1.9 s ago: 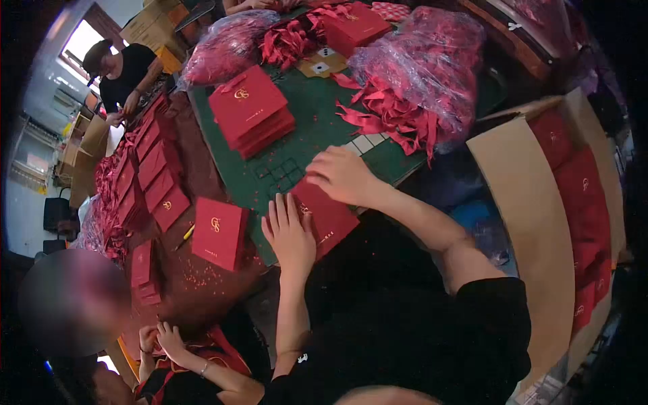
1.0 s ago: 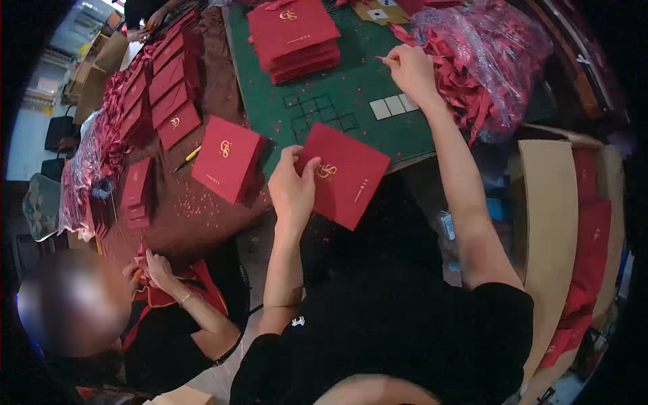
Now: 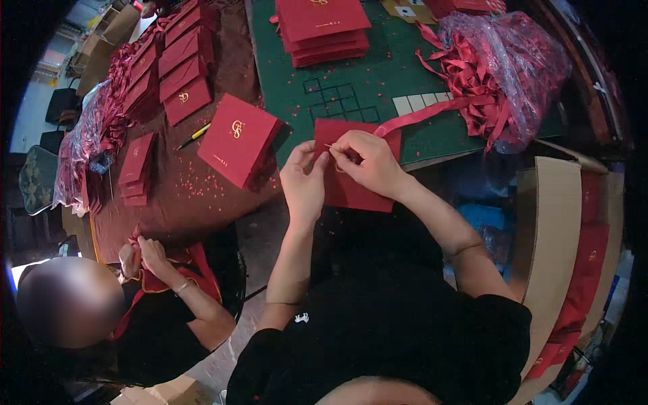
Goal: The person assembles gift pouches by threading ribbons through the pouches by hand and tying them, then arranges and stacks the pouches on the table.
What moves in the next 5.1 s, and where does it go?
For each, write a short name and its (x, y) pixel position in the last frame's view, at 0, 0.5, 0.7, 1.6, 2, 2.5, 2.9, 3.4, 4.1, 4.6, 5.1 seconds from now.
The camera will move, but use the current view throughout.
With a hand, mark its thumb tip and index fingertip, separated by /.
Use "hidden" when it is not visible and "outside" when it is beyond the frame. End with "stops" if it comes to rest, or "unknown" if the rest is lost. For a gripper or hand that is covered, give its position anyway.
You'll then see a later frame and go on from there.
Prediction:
red gift pouch with gold logo: (355, 169) (355, 170) (356, 170) (380, 166) (376, 167) (376, 168) (375, 155) (380, 138) (373, 148) (375, 149) (376, 143)
red satin ribbon: (415, 115) (409, 118) (409, 117) (412, 112) (407, 112) (405, 118) (376, 148) (375, 150) (369, 129) (365, 129) (361, 129)
left hand: (326, 155)/(322, 142) (324, 155)/(317, 139) (324, 155)/(318, 139) (336, 152)/(339, 137) (290, 156)/(293, 147) (278, 163)/(279, 139) (355, 177)/(345, 147) (360, 170)/(344, 140) (349, 181)/(348, 165) (351, 186)/(352, 174) (353, 183)/(358, 172)
right hand: (336, 156)/(343, 151) (330, 156)/(339, 148) (329, 153)/(339, 148) (352, 142)/(355, 139) (361, 147)/(361, 138) (359, 149)/(362, 141) (398, 160)/(405, 156) (387, 201)/(378, 196) (372, 173)/(379, 167) (369, 177)/(375, 172) (369, 181)/(371, 171)

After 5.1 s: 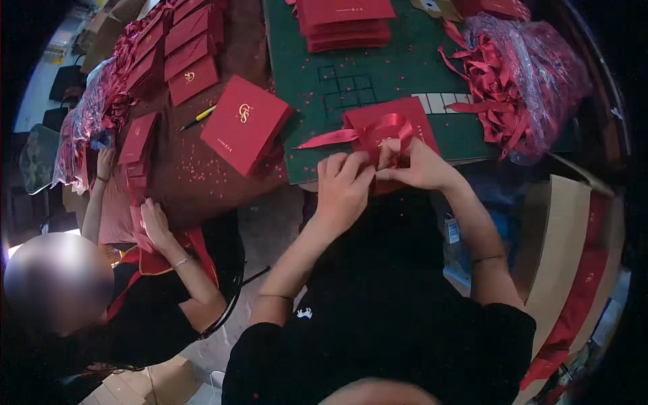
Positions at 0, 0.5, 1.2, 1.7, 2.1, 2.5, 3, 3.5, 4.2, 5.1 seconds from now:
red gift pouch with gold logo: (390, 140) (389, 142) (412, 151) (393, 138) (381, 139) (377, 147) (379, 148) (381, 151) (377, 154) (387, 160)
red satin ribbon: (377, 125) (375, 150) (347, 163) (326, 148) (287, 139) (282, 139) (283, 138) (286, 135) (289, 130) (293, 135)
red satin ribbon: hidden hidden hidden (460, 35) (474, 104) (444, 119) (444, 119) (463, 124) (432, 126) (437, 125)
left hand: (364, 180)/(370, 169) (316, 169)/(314, 165) (284, 183)/(287, 176) (315, 154)/(318, 124) (331, 134)/(330, 113) (332, 129)/(326, 116) (331, 136)/(329, 126) (329, 149)/(327, 137) (334, 149)/(331, 140) (331, 154)/(341, 142)
right hand: (380, 179)/(383, 169) (399, 127)/(396, 141) (434, 180)/(437, 161) (427, 42)/(447, 47) (397, 60)/(398, 55) (358, 119)/(363, 116) (354, 136)/(356, 132) (349, 139)/(351, 134) (349, 142)/(358, 138) (352, 149)/(356, 140)

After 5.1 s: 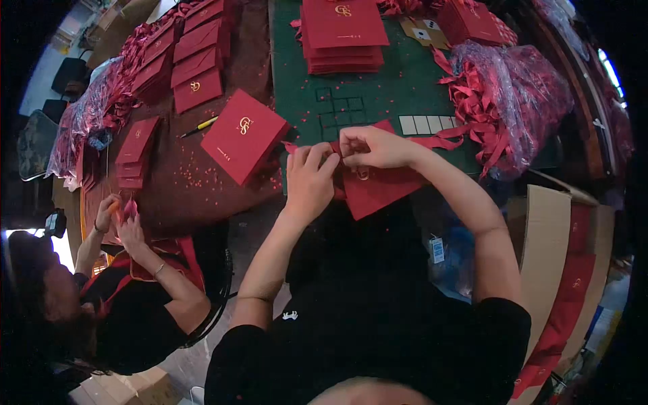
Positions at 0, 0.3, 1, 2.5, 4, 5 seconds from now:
red gift pouch with gold logo: (376, 174) (377, 172) (374, 153) (377, 148) (379, 148) (358, 165)
red satin ribbon: (291, 148) (324, 184) (293, 165) (302, 160) (304, 158) hidden
red satin ribbon: (421, 143) (324, 164) (361, 147) (371, 137) (364, 137) (347, 136)
left hand: (324, 167)/(334, 156) (285, 171)/(288, 165) (358, 183)/(346, 150) (347, 182)/(346, 171) (349, 184)/(353, 175) (318, 205)/(328, 198)
right hand: (344, 163)/(348, 155) (348, 166)/(352, 156) (406, 157)/(406, 149) (368, 175)/(370, 169) (365, 176)/(369, 177) (384, 193)/(374, 178)

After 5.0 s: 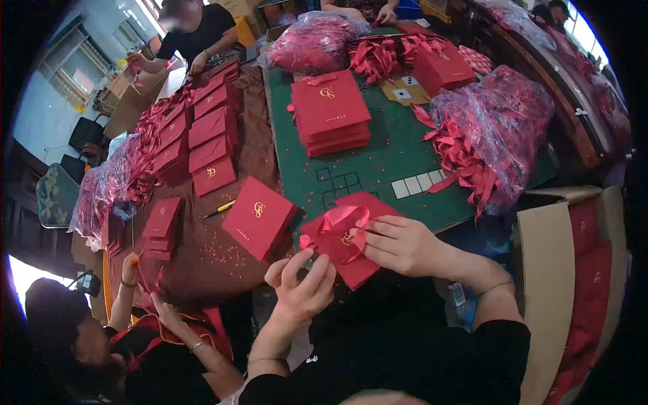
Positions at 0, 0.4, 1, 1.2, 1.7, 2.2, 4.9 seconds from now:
red gift pouch with gold logo: (352, 238) (316, 183) (330, 98) (341, 117) hidden hidden hidden
red satin ribbon: (340, 216) (276, 197) hidden hidden hidden hidden hidden
stack of red pouches with ribbons: (332, 111) (332, 111) (335, 113) (346, 129) (344, 197) (331, 233) (325, 262)
left hand: (323, 274)/(330, 268) (205, 240)/(190, 231) (323, 115)/(306, 117) (329, 139)/(316, 136) (355, 269)/(252, 266) (325, 259)/(301, 231) unknown
right hand: (378, 257)/(367, 246) (351, 180)/(337, 161) (334, 100)/(342, 106) (347, 113)/(349, 118) (387, 204)/(381, 163) (377, 267)/(380, 156) (339, 284)/(340, 245)

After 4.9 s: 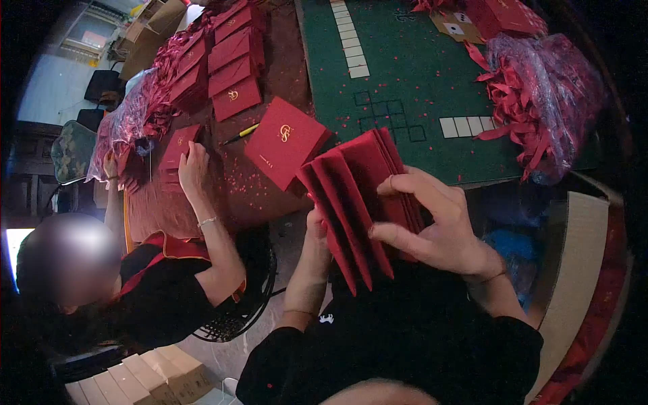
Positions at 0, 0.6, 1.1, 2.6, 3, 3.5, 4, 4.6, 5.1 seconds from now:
stack of red pouches with ribbons: (362, 202) (357, 199) (344, 123) (345, 30) stops
stack of red pouches without ribbons: (287, 143) (287, 143) (287, 143) (285, 140) (291, 140) (282, 150) (286, 156) (304, 149) (304, 149)
red gift pouch with gold logo: (285, 140) (285, 140) (285, 140) (285, 138) (292, 133) (331, 124) (392, 132) (415, 148) (422, 154)
right hand: (377, 233)/(385, 184) (386, 245)/(401, 146) (375, 92)/(369, 68) (290, 111)/(316, 95) (309, 112)/(317, 98) (337, 102)/(340, 100) (393, 104)/(385, 98) (460, 100)/(461, 96) (478, 75)/(478, 70)

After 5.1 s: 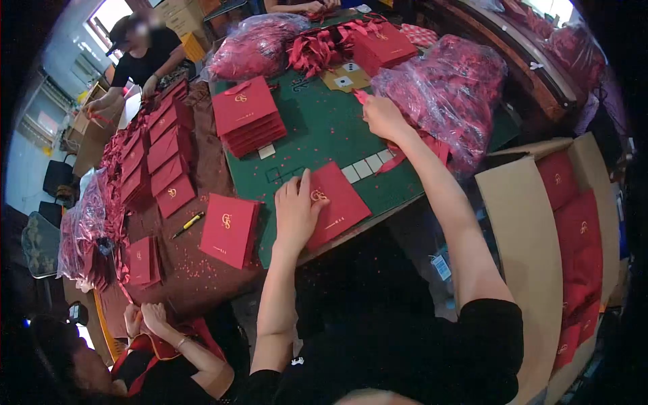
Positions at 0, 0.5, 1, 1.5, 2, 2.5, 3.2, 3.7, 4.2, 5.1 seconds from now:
red gift pouch with gold logo: (329, 206) (324, 228) (324, 237) (327, 238) (327, 237) (331, 236) (344, 221) (341, 222) (335, 217) (334, 212)
red satin ribbon: (362, 98) (334, 92) (355, 249) (363, 259) (364, 260) (363, 260) (373, 240) (291, 220) (331, 221) (335, 194)
left hand: (324, 200)/(306, 170) (296, 225)/(289, 217) (297, 235)/(293, 229) (299, 236)/(293, 224) (300, 236)/(292, 221) (300, 236)/(295, 218) (304, 218)/(304, 205) (262, 227)/(260, 223) (318, 237)/(305, 216) (317, 247)/(315, 237)
right hand: (366, 117)/(366, 112) (407, 43)/(399, 36) (342, 209)/(337, 209) (304, 230)/(313, 230) (301, 226)/(313, 232) (302, 226)/(316, 234) (317, 212)/(320, 210) (316, 215)/(329, 212) (352, 235)/(364, 235) (338, 229)/(339, 224)

